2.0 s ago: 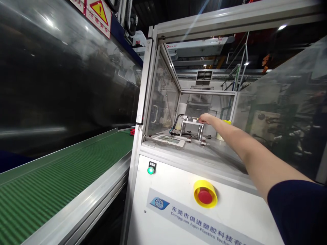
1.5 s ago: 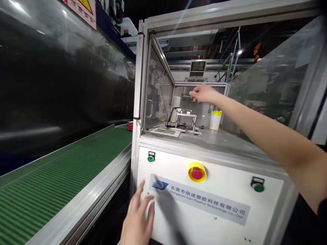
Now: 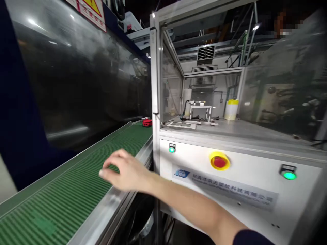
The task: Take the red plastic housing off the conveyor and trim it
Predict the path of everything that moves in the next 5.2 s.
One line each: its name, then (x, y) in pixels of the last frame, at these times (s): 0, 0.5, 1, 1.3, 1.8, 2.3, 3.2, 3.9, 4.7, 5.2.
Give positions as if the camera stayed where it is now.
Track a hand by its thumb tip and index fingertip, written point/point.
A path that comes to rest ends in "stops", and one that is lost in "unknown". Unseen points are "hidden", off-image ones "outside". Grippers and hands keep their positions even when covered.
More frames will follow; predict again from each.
red and black plastic housing: (147, 122) (147, 122) (79, 137) hidden hidden hidden hidden hidden hidden hidden
right hand: (104, 172)/(107, 167) (140, 129)/(143, 124) (99, 143)/(86, 133) unknown

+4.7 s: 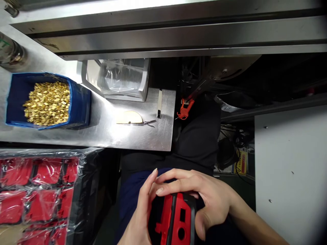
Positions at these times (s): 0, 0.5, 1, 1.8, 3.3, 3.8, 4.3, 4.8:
red and black plastic housing: (175, 219) (172, 183) (172, 179) (162, 222) (173, 218) (171, 222) (170, 223) (168, 223)
left hand: outside/(154, 171) (147, 178)/(161, 162) (148, 178)/(163, 154) (133, 216)/(176, 179) outside/(188, 201) outside/(184, 196) outside/(186, 202) outside/(183, 198)
right hand: outside/(156, 196) (177, 157)/(177, 178) (173, 159)/(175, 183) (189, 161)/(184, 165) (176, 168)/(174, 187) (187, 169)/(185, 189) (180, 173)/(173, 188) (187, 173)/(180, 181)

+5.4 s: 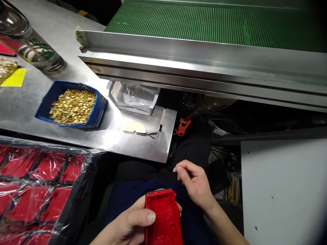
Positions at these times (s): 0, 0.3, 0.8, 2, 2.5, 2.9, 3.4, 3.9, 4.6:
red and black plastic housing: (163, 217) (161, 218) (160, 219) (167, 214) (169, 214) (168, 214) (166, 214) (162, 201) (161, 201)
small metal clippers: (150, 134) (150, 134) (149, 135) (162, 191) (163, 191) (162, 191) (166, 184) (162, 198) (161, 199)
left hand: (155, 220)/(174, 201) (152, 221)/(173, 199) (146, 216)/(168, 192) (172, 214)/(176, 189) (173, 213)/(178, 197) (171, 212)/(178, 198) (168, 212)/(177, 193) (166, 215)/(170, 179) (165, 213)/(168, 178)
right hand: (178, 169)/(174, 174) (171, 180)/(163, 185) (153, 139)/(152, 135) (173, 202)/(164, 187) (176, 197)/(165, 187) (174, 201)/(164, 189) (179, 193)/(170, 182) (165, 209)/(160, 198) (164, 209)/(158, 200)

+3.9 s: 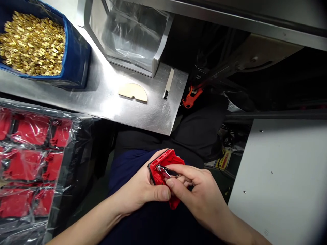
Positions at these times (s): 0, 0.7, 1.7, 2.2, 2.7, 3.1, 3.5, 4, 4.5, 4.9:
red and black plastic housing: (166, 176) (165, 175) (166, 177) (166, 176) (167, 176) (168, 178) (170, 180) (163, 185) (162, 182) (166, 191)
small metal clippers: (166, 172) (164, 172) (163, 170) (165, 170) (163, 168) (164, 167) (169, 164) (166, 124) (159, 181) (164, 191)
left hand: (172, 193)/(175, 153) (171, 191)/(172, 151) (173, 194)/(174, 153) (173, 192)/(173, 153) (175, 192)/(173, 152) (175, 193)/(176, 153) (172, 192)/(175, 155) (158, 203)/(166, 151) (165, 206)/(167, 154) (174, 221)/(169, 159)
right hand: (168, 182)/(162, 172) (166, 182)/(160, 173) (172, 177)/(161, 171) (174, 180)/(164, 168) (174, 178)/(163, 167) (175, 176)/(163, 165) (182, 168)/(170, 159) (168, 128)/(166, 123) (163, 188)/(156, 181) (166, 192)/(158, 186)

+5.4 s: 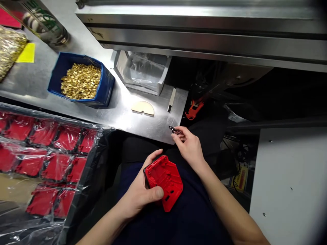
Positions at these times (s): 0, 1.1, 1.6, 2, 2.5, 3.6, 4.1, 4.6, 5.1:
red and black plastic housing: (164, 182) (162, 163) (166, 169) (167, 167) (167, 167) (164, 168) (166, 161) (168, 164) (139, 168)
small metal clippers: (174, 130) (167, 124) stops
left hand: (162, 190)/(160, 153) (155, 143)/(164, 145) (166, 158)/(174, 155) (163, 162)/(172, 154) (164, 157)/(172, 154) (160, 145)/(171, 148) (172, 180)/(159, 144) (143, 150)/(154, 141) (131, 150)/(145, 148)
right hand: (173, 136)/(173, 131) (168, 179)/(169, 184) (165, 168)/(166, 177) (167, 164)/(165, 171) (177, 151)/(168, 169) (165, 163)/(165, 172) (176, 150)/(172, 158) (167, 154)/(163, 156) (146, 116)/(145, 111)

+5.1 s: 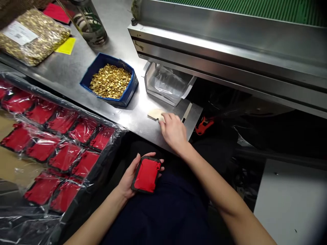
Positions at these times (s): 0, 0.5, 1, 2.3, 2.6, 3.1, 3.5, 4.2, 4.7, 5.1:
red and black plastic housing: (147, 175) (148, 171) (148, 169) (150, 170) (150, 169) (151, 169) (151, 168) stops
cream half-round scraper: (156, 114) (161, 141) (163, 171) (159, 173) (161, 172) (160, 170) (160, 170) (159, 169) (157, 170) (160, 165)
left hand: (142, 155)/(155, 154) (143, 151)/(154, 153) (144, 150)/(155, 153) (148, 150)/(157, 152) (148, 150)/(156, 152) stops
right hand: (163, 124)/(162, 119) (160, 142)/(164, 141) (162, 176)/(161, 172) (160, 175)/(163, 177) (160, 175)/(164, 177) (159, 174)/(163, 175) (160, 175)/(163, 176) (160, 174)/(164, 176) (158, 174)/(161, 174) (159, 172)/(163, 171)

